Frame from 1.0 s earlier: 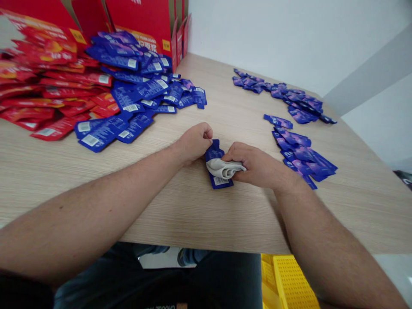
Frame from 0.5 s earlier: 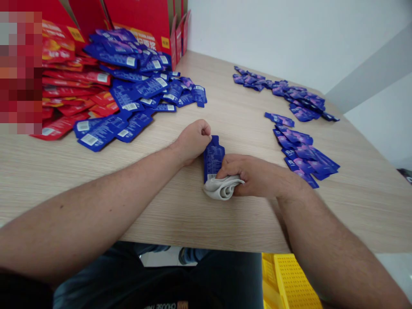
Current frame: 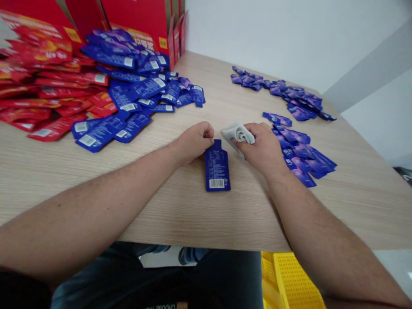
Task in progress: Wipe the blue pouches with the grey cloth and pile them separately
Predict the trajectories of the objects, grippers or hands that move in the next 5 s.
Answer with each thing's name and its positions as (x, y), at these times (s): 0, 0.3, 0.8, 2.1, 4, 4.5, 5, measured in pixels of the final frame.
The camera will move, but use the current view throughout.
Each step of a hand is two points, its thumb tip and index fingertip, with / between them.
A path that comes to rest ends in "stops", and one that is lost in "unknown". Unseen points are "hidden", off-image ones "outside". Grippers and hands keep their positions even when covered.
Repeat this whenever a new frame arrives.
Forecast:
grey cloth: (237, 137) (246, 133) (242, 138) (235, 143) hidden hidden (207, 169)
blue pouch: (218, 167) (216, 163) (185, 99) (116, 38) hidden hidden hidden
blue pouch: (303, 175) (303, 175) (303, 175) (303, 175) (279, 175) (276, 174) (260, 167)
left hand: (211, 145)/(212, 139) (208, 139)/(207, 134) (174, 89)/(165, 83) (106, 45)/(97, 35) (271, 174)/(272, 165) (270, 169)/(262, 159) (244, 156)/(253, 155)
right hand: (234, 140)/(235, 135) (243, 134)/(244, 131) (239, 137)/(237, 136) (232, 142)/(229, 140) unknown

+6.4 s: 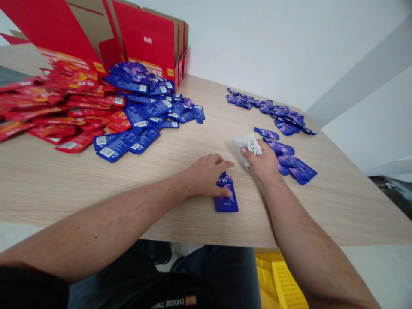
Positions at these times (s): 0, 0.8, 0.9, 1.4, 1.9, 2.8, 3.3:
grey cloth: (247, 149) (239, 179) (238, 182) (236, 164) (231, 160) (223, 167) (230, 173)
blue pouch: (225, 193) (227, 191) (226, 194) (221, 177) (219, 169) (213, 167) (205, 156)
left hand: (229, 194)/(232, 166) (222, 200)/(214, 174) (223, 197)/(214, 172) (219, 163)/(217, 169) (216, 157)/(216, 158) (214, 154)/(213, 154) (208, 145)/(208, 145)
right hand: (243, 150)/(245, 146) (234, 179)/(229, 175) (232, 184)/(227, 180) (232, 161)/(235, 157) (227, 166)/(227, 161) (221, 174)/(219, 168) (228, 181)/(225, 170)

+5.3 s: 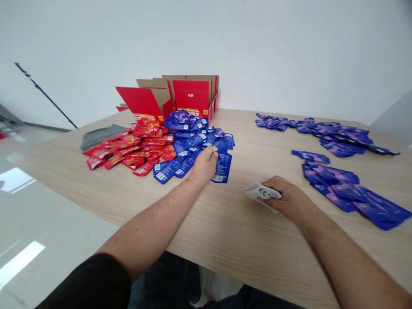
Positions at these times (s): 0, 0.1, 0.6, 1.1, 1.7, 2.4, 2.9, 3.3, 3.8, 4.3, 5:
grey cloth: (263, 195) (263, 195) (261, 194) (260, 194) (262, 193) (298, 178) (285, 188) (265, 226) (272, 187) (255, 228) (268, 191)
blue pouch: hidden (219, 161) (218, 159) (217, 157) (211, 153) stops
blue pouch: (336, 197) (336, 197) (336, 197) (336, 197) (336, 197) (309, 182) (294, 173) (249, 194) (252, 206) (255, 250) (251, 209)
right hand: (262, 196)/(256, 191) (262, 196)/(256, 191) (261, 198)/(255, 192) (260, 198)/(255, 192) (261, 197)/(257, 190) (297, 174)/(301, 173) (282, 189)/(286, 188) (264, 233)/(249, 212) (266, 191)/(269, 187) (263, 234)/(250, 229) (265, 191)/(267, 189)

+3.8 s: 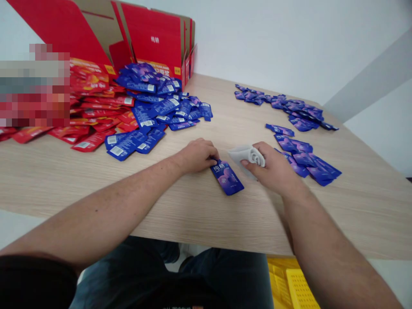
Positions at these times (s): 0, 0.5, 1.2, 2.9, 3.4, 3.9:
grey cloth: (247, 158) (229, 199) (243, 163) (252, 148) (236, 154) (228, 162)
blue pouch: (227, 178) (227, 219) (226, 181) (232, 179) hidden hidden
left hand: (215, 162)/(217, 161) (215, 163)/(218, 165) (231, 184)/(216, 169) (228, 168)/(221, 174) unknown
right hand: (241, 162)/(245, 158) (236, 202)/(224, 200) (240, 163)/(242, 161) (249, 151)/(250, 147) (232, 155)/(235, 148) (228, 165)/(225, 159)

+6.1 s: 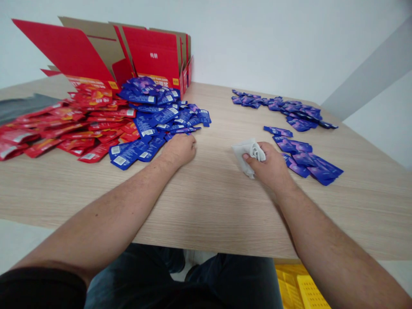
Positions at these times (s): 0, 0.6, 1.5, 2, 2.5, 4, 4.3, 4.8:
grey cloth: (248, 156) (272, 151) (243, 169) (243, 172) (250, 170) (241, 165) (231, 196) (248, 156)
blue pouch: (296, 167) (279, 175) (258, 185) (224, 177) (227, 187) (222, 180) (218, 177) (224, 179)
left hand: (195, 147)/(195, 146) (205, 154)/(205, 154) (208, 159)/(210, 156) (206, 166)/(216, 163) (221, 166)/(219, 168) (211, 167)/(214, 161) stops
right hand: (245, 156)/(247, 152) (270, 146)/(273, 145) (238, 162)/(239, 165) (238, 162)/(235, 165) (253, 159)/(240, 158) (231, 164)/(235, 159) (230, 204)/(225, 196) (243, 153)/(248, 151)

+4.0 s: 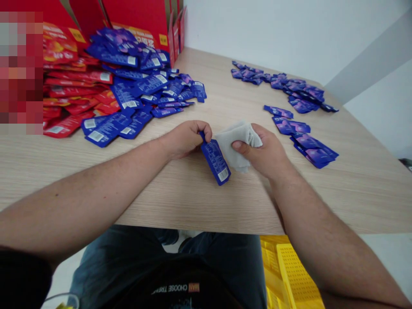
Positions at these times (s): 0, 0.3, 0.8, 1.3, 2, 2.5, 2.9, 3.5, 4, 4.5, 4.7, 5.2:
grey cloth: (238, 145) (225, 177) (245, 136) (246, 139) (243, 141) (242, 142) (242, 142) (242, 141) (293, 121) (297, 142) (289, 145) (245, 155)
blue pouch: (216, 160) (212, 157) (219, 160) (195, 108) (150, 95) (156, 93) stops
blue pouch: (312, 153) (312, 153) (312, 153) (312, 153) (312, 153) (312, 153) (312, 153) (312, 153) (311, 157) (310, 160) (305, 163) (237, 146)
left hand: (204, 147)/(208, 140) (202, 147)/(209, 139) (203, 147)/(211, 141) (179, 102)/(175, 99) (144, 89)/(127, 78) (162, 96)/(161, 85) (182, 120)/(187, 117) (199, 136)/(204, 138) (199, 138)/(202, 140) (200, 138)/(202, 140) (200, 138)/(202, 140) (202, 140)/(206, 141)
right hand: (227, 143)/(231, 139) (223, 185)/(219, 178) (241, 132)/(245, 131) (242, 135)/(246, 135) (240, 139)/(243, 138) (239, 139)/(242, 138) (239, 139)/(241, 138) (239, 139)/(241, 139) (292, 117)/(292, 120) (295, 139)/(299, 141) (287, 140)/(289, 143) (241, 150)/(238, 151)

